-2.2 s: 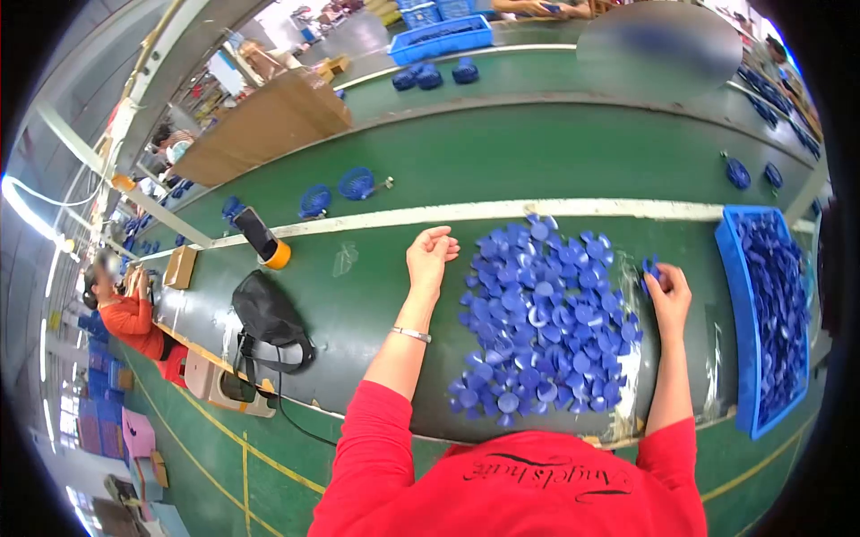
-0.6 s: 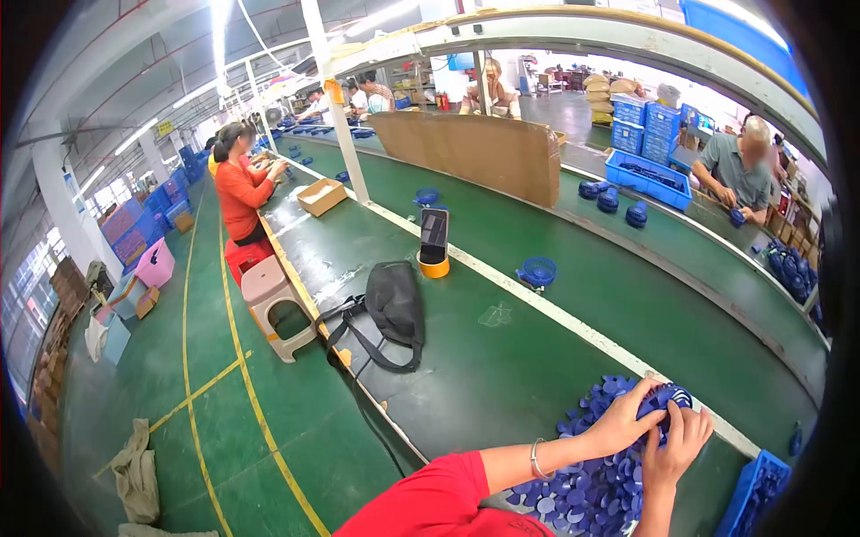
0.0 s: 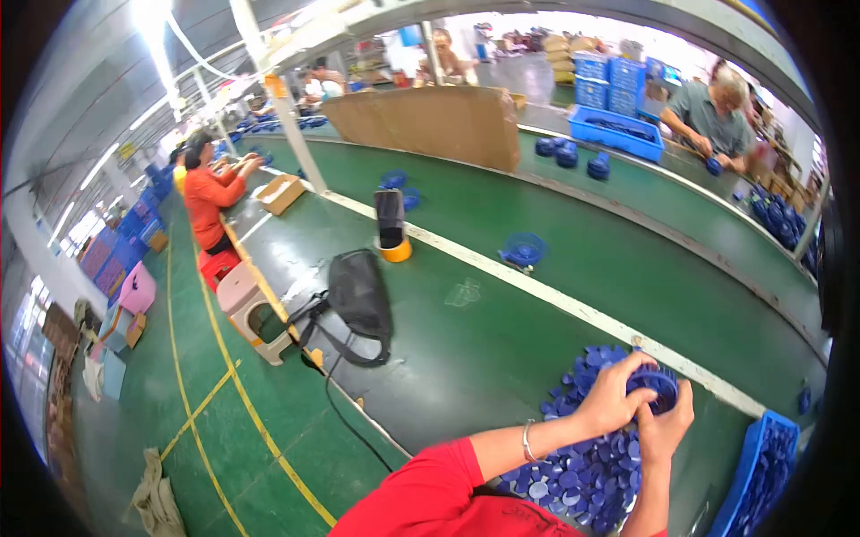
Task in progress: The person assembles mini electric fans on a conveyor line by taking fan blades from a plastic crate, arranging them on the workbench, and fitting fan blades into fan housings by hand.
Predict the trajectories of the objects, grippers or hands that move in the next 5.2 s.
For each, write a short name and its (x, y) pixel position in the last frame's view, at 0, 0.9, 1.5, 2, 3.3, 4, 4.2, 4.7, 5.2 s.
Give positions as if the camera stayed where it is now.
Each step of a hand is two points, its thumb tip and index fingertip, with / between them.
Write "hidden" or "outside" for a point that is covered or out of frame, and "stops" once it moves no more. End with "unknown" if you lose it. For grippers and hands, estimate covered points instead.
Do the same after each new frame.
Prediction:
blue fan housing: (652, 392) (797, 386) stops
blue fan housing: (524, 251) (557, 265) (574, 312) (615, 323) (626, 390) (734, 355) stops
blue fan housing: (407, 200) (407, 200) (407, 200) (407, 200) (407, 200) (407, 200) (572, 245) (788, 340) (717, 393)
blue fan blade: hidden hidden hidden hidden hidden hidden (654, 390) (659, 371) (654, 376)
left hand: (648, 392)/(650, 362) (542, 260)/(538, 250) (551, 294)/(566, 293) (583, 302)/(600, 300) (648, 400)/(655, 380) (498, 239)/(482, 247) (512, 242)/(495, 249) (607, 315)/(610, 322) (634, 389)/(632, 371)
right hand: (646, 396)/(666, 387) (666, 436)/(672, 414) (665, 413)/(672, 390) (662, 409)/(668, 392) (641, 408)/(668, 396) (681, 403)/(683, 397) (657, 398)/(660, 384) (653, 393)/(672, 369) (638, 405)/(668, 380)

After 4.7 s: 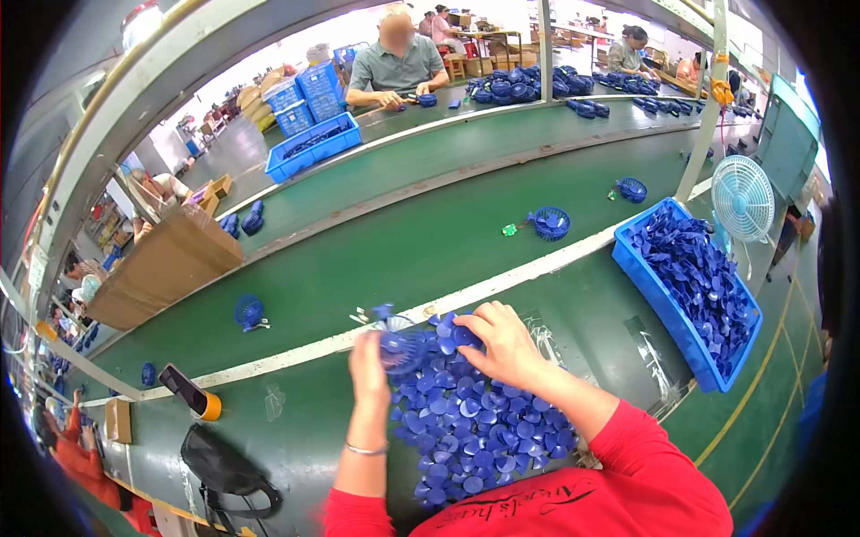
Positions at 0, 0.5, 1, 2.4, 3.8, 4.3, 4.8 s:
blue fan housing: (399, 346) (430, 369) (443, 377) (593, 208) stops
blue fan housing: (249, 313) (249, 313) (249, 313) (315, 300) (514, 389) (548, 235) (548, 235)
blue fan blade: (451, 333) (441, 351) (442, 368) hidden hidden hidden hidden
blue fan blade: hidden hidden hidden (485, 295) hidden (548, 234) (548, 234)
left hand: (370, 330)/(381, 330) (443, 368)/(429, 355) (446, 381)/(432, 367) (303, 311)/(305, 306) (480, 399)/(462, 377) (416, 347)/(406, 326) (409, 376)/(412, 364)
right hand: (466, 351)/(461, 322) (455, 380)/(454, 345) (449, 391)/(461, 361) (492, 305)/(490, 287) (482, 409)/(498, 380) (487, 318)/(487, 304) (436, 327)/(442, 323)

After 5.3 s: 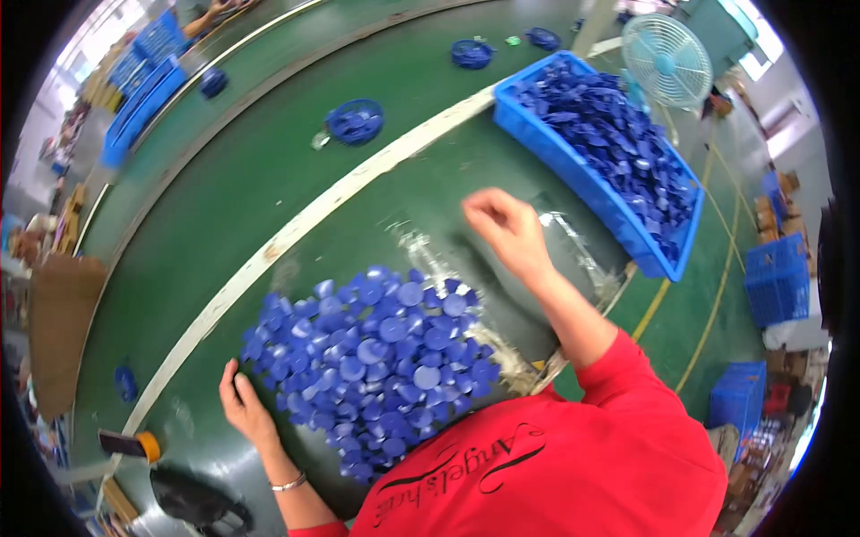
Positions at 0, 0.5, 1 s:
left hand: (239, 376)/(232, 363) (261, 406)/(249, 386) (324, 401)/(292, 388)
right hand: (465, 222)/(463, 213) (468, 377)/(476, 319) (416, 358)/(419, 308)

